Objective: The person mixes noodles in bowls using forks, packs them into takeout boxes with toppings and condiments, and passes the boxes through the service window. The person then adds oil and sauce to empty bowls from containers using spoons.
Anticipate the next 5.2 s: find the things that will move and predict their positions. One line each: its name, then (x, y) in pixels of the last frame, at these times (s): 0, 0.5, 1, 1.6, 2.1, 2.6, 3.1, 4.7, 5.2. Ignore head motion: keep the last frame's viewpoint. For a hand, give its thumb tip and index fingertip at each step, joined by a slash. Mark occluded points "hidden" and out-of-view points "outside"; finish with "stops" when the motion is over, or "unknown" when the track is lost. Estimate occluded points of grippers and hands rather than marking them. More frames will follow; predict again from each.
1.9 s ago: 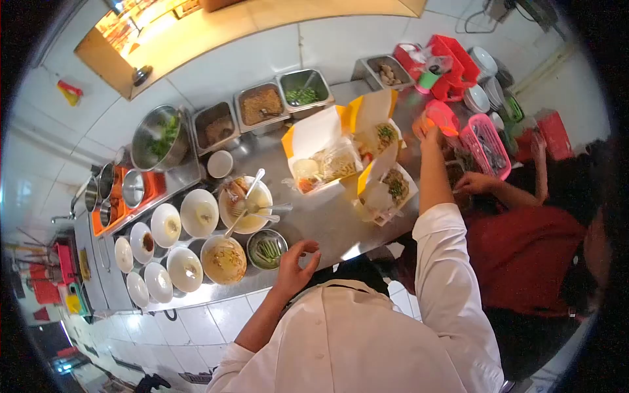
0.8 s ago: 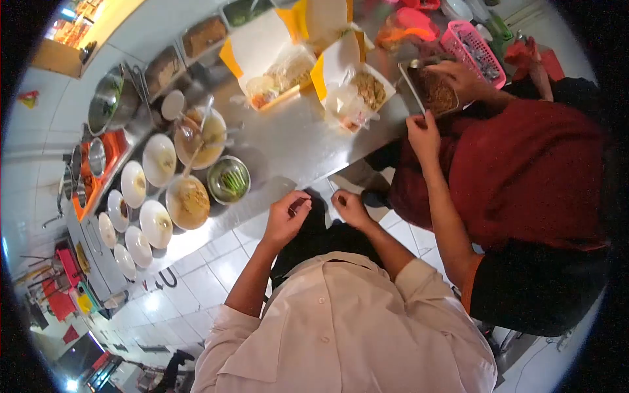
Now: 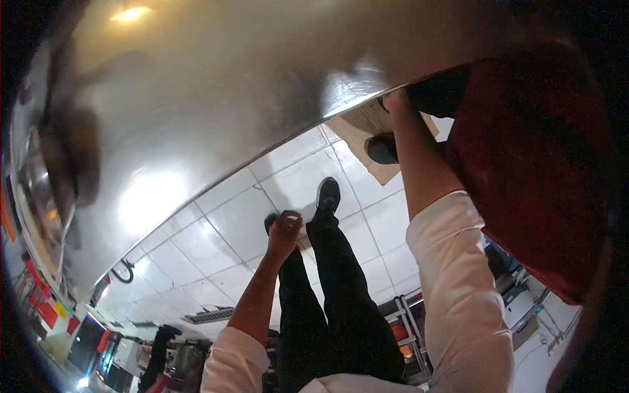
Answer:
clear round plastic tub: hidden (392, 79) (406, 81) (411, 104) (389, 162) (388, 175) (390, 171) hidden hidden
yellow fried wonton crackers: hidden hidden (393, 77) (393, 77) (374, 154) (373, 159) (375, 151) (430, 167) hidden
left hand: (300, 220)/(298, 217) (328, 161)/(326, 156) (376, 100)/(368, 92) (387, 119)/(372, 108) (355, 194)/(343, 167) (350, 205)/(335, 173) (356, 202)/(342, 171) (352, 139)/(358, 140) (219, 298)/(218, 293)
right hand: (389, 63)/(386, 59) (404, 62)/(399, 66) (407, 85)/(403, 85) (412, 143)/(413, 144) (359, 173)/(378, 139) (354, 177)/(373, 145) (376, 167)/(378, 142) (440, 179)/(443, 170) unknown

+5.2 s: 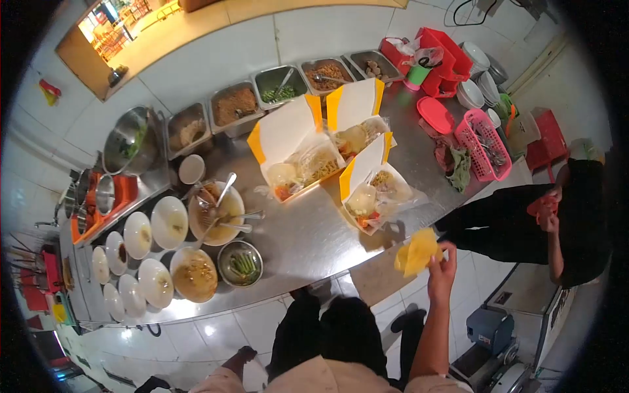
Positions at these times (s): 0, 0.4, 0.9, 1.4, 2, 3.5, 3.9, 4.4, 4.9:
yellow and white takeout box: (374, 192) (374, 192) (374, 192) (374, 192) (369, 191) (391, 173) (365, 47) outside outside
yellow fried wonton crackers: (418, 253) (388, 191) (403, 176) (373, 132) (375, 130) hidden hidden hidden hidden
left hand: (256, 355)/(254, 353) (283, 317)/(283, 317) (317, 318)/(318, 317) (326, 312)/(325, 312) (358, 213)/(347, 214) (364, 195)/(355, 193) (318, 59)/(308, 60) outside outside/(275, 3)
right hand: (429, 257)/(439, 246) (398, 186)/(401, 177) (417, 158)/(418, 155) (386, 124)/(389, 118) (395, 172)/(389, 175) (412, 154)/(415, 165) (403, 44)/(405, 56) outside outside

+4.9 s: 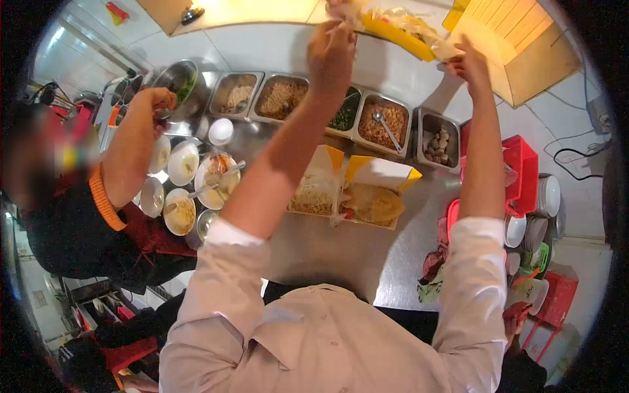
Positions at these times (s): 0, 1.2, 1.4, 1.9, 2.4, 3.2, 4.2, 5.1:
yellow and white takeout box: (403, 28) outside stops
yellow and white takeout box: (375, 195) (373, 196) (375, 196) (382, 197) (390, 218) (508, 108) (484, 47) (484, 47)
left hand: (346, 32)/(349, 35) (333, 182)/(326, 184) (321, 179)/(316, 179) (280, 214)/(268, 207) (363, 229)/(359, 231) (465, 103)/(452, 105) (303, 243)/(306, 246) (265, 256)/(265, 266)
right hand: (463, 43)/(450, 55) (397, 187)/(394, 182) (397, 185)/(394, 180) (399, 194)/(397, 186) (403, 225)/(407, 213) (518, 120)/(513, 114) (416, 149)/(405, 155) (363, 218)/(361, 218)

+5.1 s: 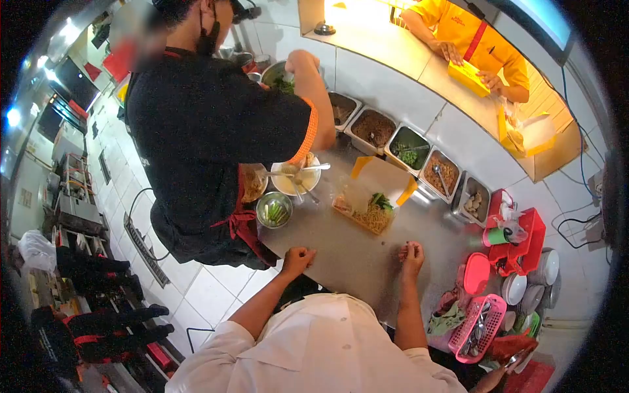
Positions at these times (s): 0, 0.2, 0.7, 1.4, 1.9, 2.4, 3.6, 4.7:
yellow and white takeout box: (371, 198) (371, 198) (371, 198) (371, 198) (371, 198) (371, 198) (375, 198) (430, 133)
left hand: (316, 251)/(310, 261) (317, 250)/(310, 251) (321, 246)/(317, 232) (322, 245)/(315, 230) (326, 251)/(316, 230) (325, 249)/(315, 229) (317, 244)/(316, 235) (388, 147)/(384, 149)
right hand: (410, 241)/(407, 242) (405, 257)/(403, 259) (374, 249)/(392, 229) (396, 247)/(415, 234) (416, 252)/(419, 253) (419, 255)/(413, 268) (399, 199)/(396, 200) (446, 148)/(447, 142)

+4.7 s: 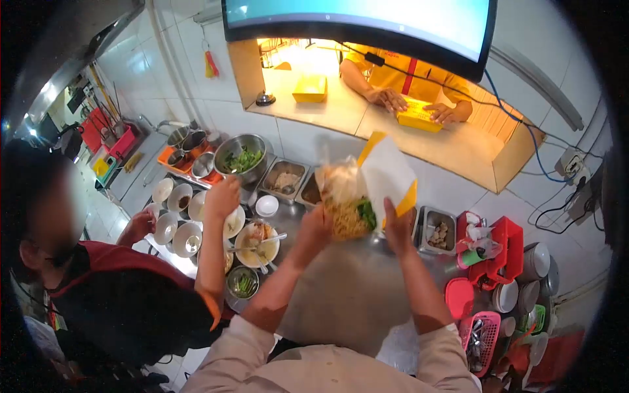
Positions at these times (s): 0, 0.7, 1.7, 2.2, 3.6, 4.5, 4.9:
yellow and white takeout box: (362, 195) (364, 122) (354, 116) stops
left hand: (328, 213)/(325, 216) (344, 121)/(340, 130) outside (306, 270)/(309, 263) (194, 365)/(188, 345) (126, 387)/(131, 380) outside
right hand: (385, 201)/(388, 193) (385, 114)/(386, 121) (393, 297)/(389, 297) (361, 299)/(350, 295) (197, 373)/(189, 360) (127, 372)/(132, 382) outside

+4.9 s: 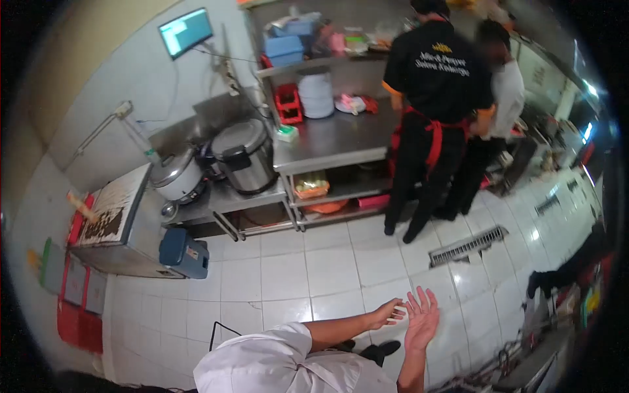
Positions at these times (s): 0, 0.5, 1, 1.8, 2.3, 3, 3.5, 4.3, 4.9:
left hand: (404, 299)/(411, 309) (471, 291)/(478, 302) (476, 290)/(477, 280) (347, 293)/(344, 293) (402, 258)/(399, 259) (412, 291)/(408, 287) (470, 336)/(462, 338) (438, 309)/(440, 302) outside
right hand: (441, 310)/(427, 290) (476, 302)/(475, 285) (485, 288)/(471, 276) (417, 374)/(415, 373) (407, 361)/(406, 361) (385, 376)/(380, 375) (417, 375)/(415, 374) (369, 365)/(367, 362) outside

